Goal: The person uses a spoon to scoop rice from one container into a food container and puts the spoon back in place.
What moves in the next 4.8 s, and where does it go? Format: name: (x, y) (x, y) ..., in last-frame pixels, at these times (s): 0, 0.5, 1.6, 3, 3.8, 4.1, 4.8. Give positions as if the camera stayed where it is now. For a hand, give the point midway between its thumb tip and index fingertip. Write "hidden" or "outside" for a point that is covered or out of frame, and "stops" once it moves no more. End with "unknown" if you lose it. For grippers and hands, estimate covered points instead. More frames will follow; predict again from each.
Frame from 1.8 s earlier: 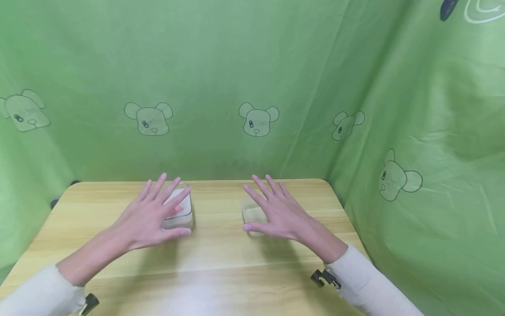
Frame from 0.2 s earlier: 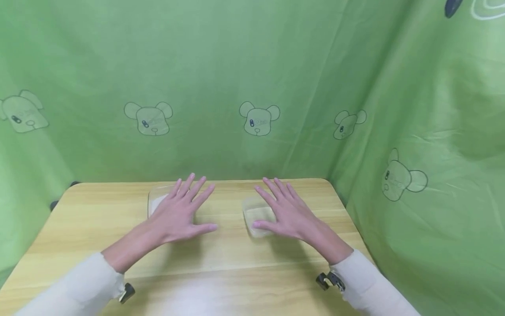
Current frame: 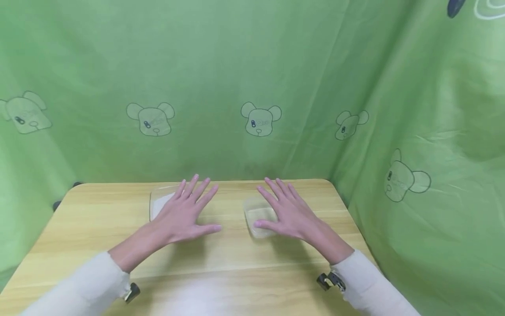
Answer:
right hand: (268, 203) (269, 203) (278, 200) (285, 202) (288, 204) stops

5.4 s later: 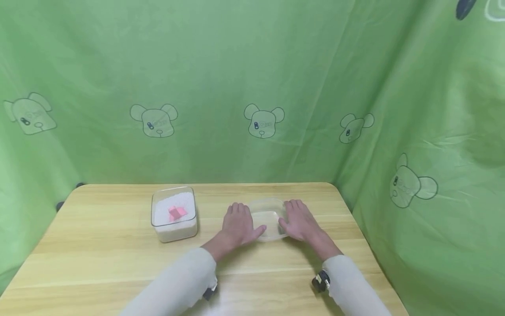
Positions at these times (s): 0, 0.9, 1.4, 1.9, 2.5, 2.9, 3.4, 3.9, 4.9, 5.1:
translucent plastic food container: (267, 220) (268, 221) (267, 221) (258, 223) (250, 224) (246, 226) stops
left hand: (266, 219) (261, 220) (260, 222) (253, 223) (244, 224) (239, 226) (235, 227) (235, 227) (237, 218) (235, 216)
right hand: (294, 210) (297, 211) (295, 212) (289, 215) (281, 217) (277, 220) (273, 221) (273, 222) stops

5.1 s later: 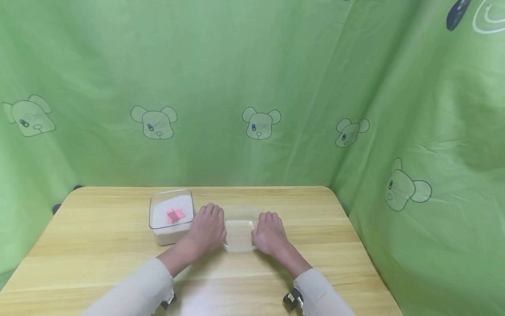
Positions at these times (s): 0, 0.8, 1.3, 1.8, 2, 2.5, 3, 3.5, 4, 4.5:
left hand: (233, 218) (224, 216) (210, 211) (201, 209) (198, 209) (188, 214) stops

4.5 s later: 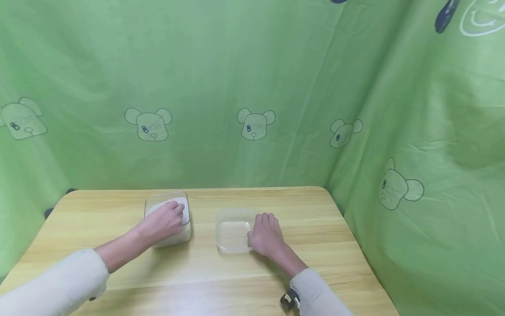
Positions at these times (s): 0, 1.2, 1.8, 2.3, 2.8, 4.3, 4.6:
left hand: (184, 217) (174, 210) (173, 217) (167, 211) (167, 208) (175, 211) (173, 210)

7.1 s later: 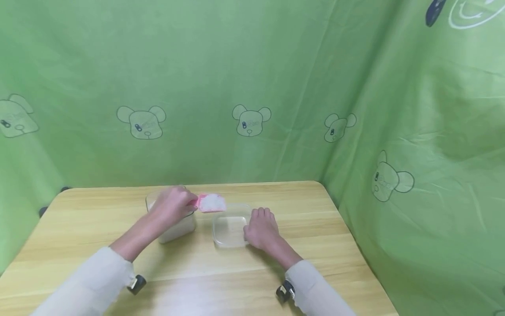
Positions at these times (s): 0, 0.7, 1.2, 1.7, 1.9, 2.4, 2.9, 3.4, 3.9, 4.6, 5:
pink plastic scoop: (210, 204) (217, 210) (219, 212) (218, 214) (218, 214) (220, 213) (220, 213) (216, 209) (212, 205) (201, 200) (191, 199)
left hand: (209, 205) (215, 210) (213, 210) (211, 209) (213, 208) (219, 205) (219, 203) (210, 204) (209, 202) (199, 197) (188, 196)

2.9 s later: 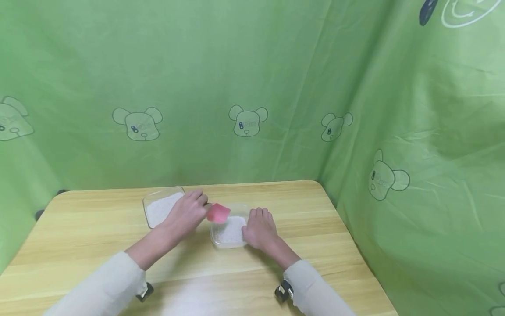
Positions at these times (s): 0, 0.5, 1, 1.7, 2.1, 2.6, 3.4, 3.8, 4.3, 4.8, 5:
pink plastic scoop: (218, 213) (214, 210) (209, 206) (199, 201) (188, 200) (180, 200) (167, 203) (162, 208) (164, 210) (170, 211) (171, 212)
left hand: (216, 204) (208, 204) (207, 202) (196, 197) (186, 197) (178, 197) (165, 201) (160, 203) (163, 207) (172, 209) (180, 212)

